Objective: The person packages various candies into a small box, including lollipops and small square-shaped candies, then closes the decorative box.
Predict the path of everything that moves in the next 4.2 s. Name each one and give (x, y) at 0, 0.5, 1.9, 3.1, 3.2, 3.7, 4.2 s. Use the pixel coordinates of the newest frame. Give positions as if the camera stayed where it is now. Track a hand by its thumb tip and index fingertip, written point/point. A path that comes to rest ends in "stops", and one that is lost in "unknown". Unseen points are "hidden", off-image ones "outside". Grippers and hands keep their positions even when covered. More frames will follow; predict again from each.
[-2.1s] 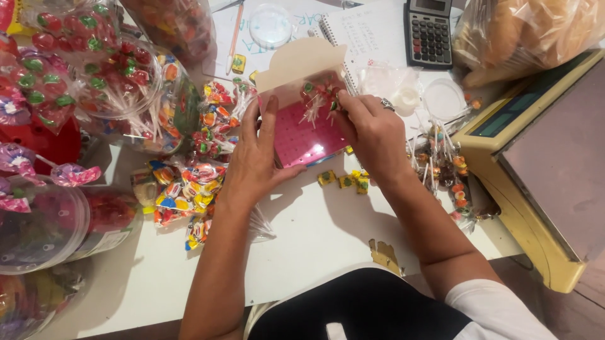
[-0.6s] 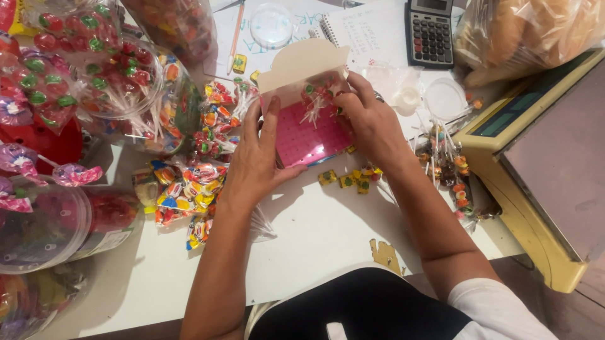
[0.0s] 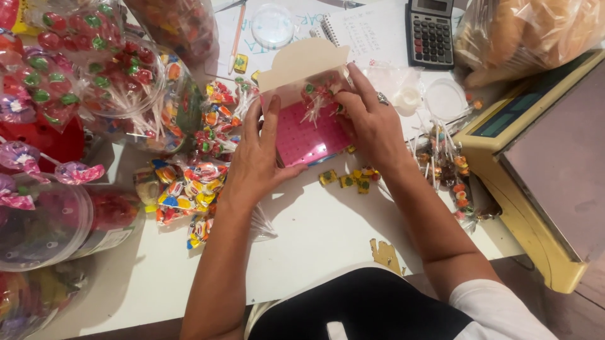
pink decorative box with cream flap: (306, 110) (306, 110) (308, 110) (315, 78) (315, 77) (319, 76) (314, 79)
left hand: (306, 166)/(275, 96) (306, 167)/(275, 96) (308, 165)/(278, 94) (300, 157)/(288, 125) (304, 154)/(291, 122) (300, 145)/(279, 114) (301, 150)/(274, 114)
right hand: (339, 109)/(337, 98) (339, 110)/(337, 91) (337, 113)/(337, 79) (206, 139)/(194, 115) (169, 120)/(161, 97) (138, 83)/(151, 78) (120, 79)/(126, 68)

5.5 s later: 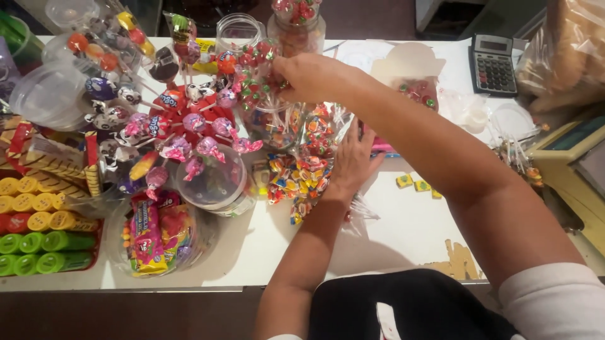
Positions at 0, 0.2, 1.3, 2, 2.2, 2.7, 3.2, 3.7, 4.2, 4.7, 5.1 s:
bunch of red and green lollipops: (275, 79) (274, 79) (270, 79) (397, 107) (402, 114) (385, 101) (377, 104) (378, 103) (382, 99) (379, 100) (376, 100)
left hand: (386, 153)/(374, 134) (385, 153)/(374, 137) (384, 154)/(372, 126) (386, 147)/(367, 122) (379, 152)/(375, 141) (380, 150)/(369, 145) stops
right hand: (284, 95)/(285, 83) (280, 96)/(287, 85) (275, 96)/(278, 85) (394, 116)/(387, 102) (404, 118)/(400, 110) (391, 102)/(382, 96) (387, 109)/(378, 96) (391, 103)/(376, 92) (387, 97)/(384, 95) (385, 101)/(382, 97) (379, 101)/(378, 94)

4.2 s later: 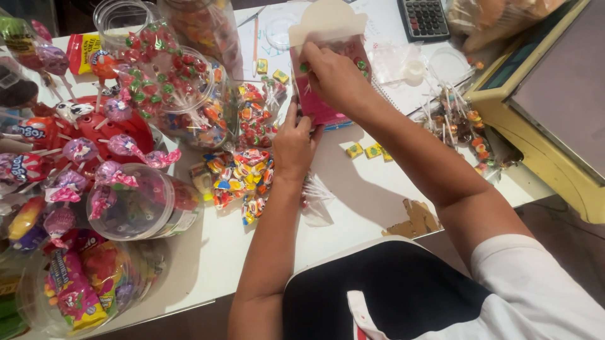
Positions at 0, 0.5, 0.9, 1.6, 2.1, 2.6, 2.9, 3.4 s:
right hand: (312, 68)/(309, 66) (312, 72)/(308, 68) (305, 73)/(302, 65) (307, 79)/(309, 78) (315, 76)/(303, 67) (314, 75)/(306, 63) (304, 69)/(307, 66) (319, 68)/(314, 63)

